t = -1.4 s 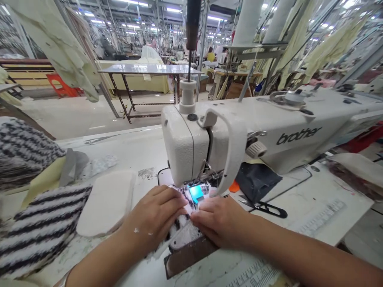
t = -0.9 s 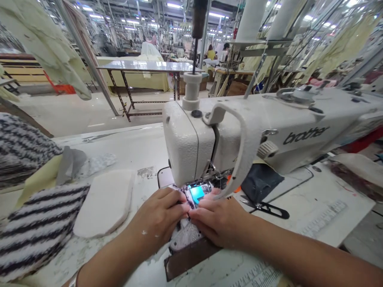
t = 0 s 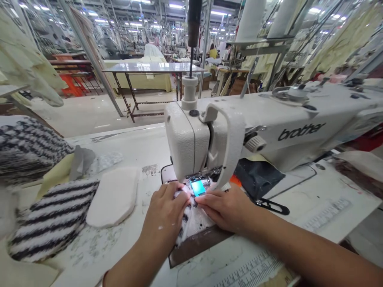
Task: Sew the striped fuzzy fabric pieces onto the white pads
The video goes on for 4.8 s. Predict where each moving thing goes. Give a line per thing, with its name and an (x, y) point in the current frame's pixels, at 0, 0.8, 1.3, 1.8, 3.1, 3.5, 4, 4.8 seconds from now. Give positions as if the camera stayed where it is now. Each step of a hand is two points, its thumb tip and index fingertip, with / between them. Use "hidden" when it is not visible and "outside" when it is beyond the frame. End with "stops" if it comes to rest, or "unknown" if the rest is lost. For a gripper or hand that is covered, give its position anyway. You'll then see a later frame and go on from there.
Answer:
striped fuzzy piece with white pad backing: (183, 214) (185, 215) (185, 215) (186, 214) (177, 193) (176, 191) stops
left hand: (186, 199)/(191, 199) (198, 245)/(198, 245) (204, 238)/(203, 231) (192, 231)/(201, 235) (193, 215)/(195, 210) (187, 205)/(189, 212) (186, 196)/(189, 206) (185, 205)/(189, 197)
right hand: (203, 203)/(198, 203) (209, 234)/(213, 234) (207, 234)/(210, 232) (206, 237)/(199, 214) (195, 212)/(195, 213) (190, 217)/(191, 202) (195, 207)/(195, 206) (198, 217)/(202, 218)

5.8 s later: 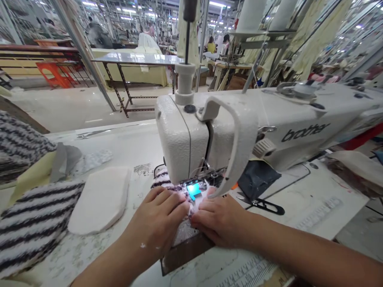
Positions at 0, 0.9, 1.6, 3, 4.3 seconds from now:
striped fuzzy piece with white pad backing: (171, 191) (170, 190) (170, 187) (165, 183) (164, 176)
left hand: (183, 214)/(194, 210) (182, 208)/(192, 202) (184, 207)/(190, 201) (183, 204)/(188, 199) (184, 201)/(186, 201)
right hand: (194, 222)/(199, 224) (193, 219)/(196, 219) (193, 217)/(198, 220) (191, 211)/(195, 214) (191, 207)/(189, 208)

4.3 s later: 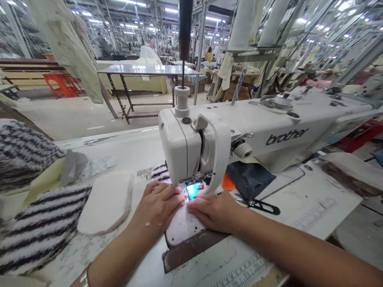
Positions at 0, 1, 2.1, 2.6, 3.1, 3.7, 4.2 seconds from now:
striped fuzzy piece with white pad backing: (166, 179) (161, 179) (175, 243) (173, 246) (181, 235) (179, 227) (178, 204)
left hand: (184, 201)/(187, 202) (177, 195)/(178, 193) (146, 231)/(157, 215) (154, 241)/(149, 211) (179, 257)/(194, 247) (179, 233)/(187, 223) (180, 206)/(187, 200)
right hand: (191, 207)/(190, 208) (191, 211)/(191, 212) (204, 251)/(199, 195) (209, 249)/(201, 194) (200, 232)/(188, 219) (197, 235)/(189, 228) (190, 211)/(188, 206)

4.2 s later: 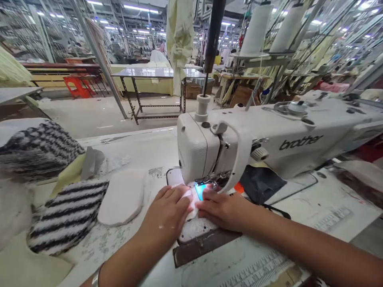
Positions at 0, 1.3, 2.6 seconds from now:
striped fuzzy piece with white pad backing: (188, 203) (187, 197) (182, 246)
left hand: (190, 205)/(197, 200) (190, 202)/(196, 201) (188, 273)/(199, 263)
right hand: (200, 211)/(197, 205) (201, 211)/(199, 205) (222, 243)/(217, 238)

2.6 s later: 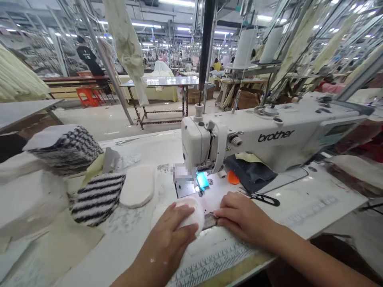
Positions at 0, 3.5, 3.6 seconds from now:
striped fuzzy piece with white pad backing: (186, 217) outside outside
left hand: (191, 233)/(199, 229) outside/(206, 263) outside/(217, 265)
right hand: (218, 218)/(214, 217) (228, 242)/(210, 214) (225, 251)/(206, 214)

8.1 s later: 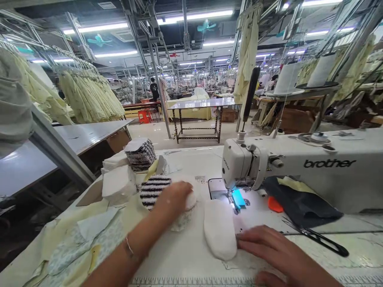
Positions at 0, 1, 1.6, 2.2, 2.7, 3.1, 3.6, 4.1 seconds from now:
striped fuzzy fabric piece: (154, 191) hidden (222, 230) (219, 225) (221, 231) stops

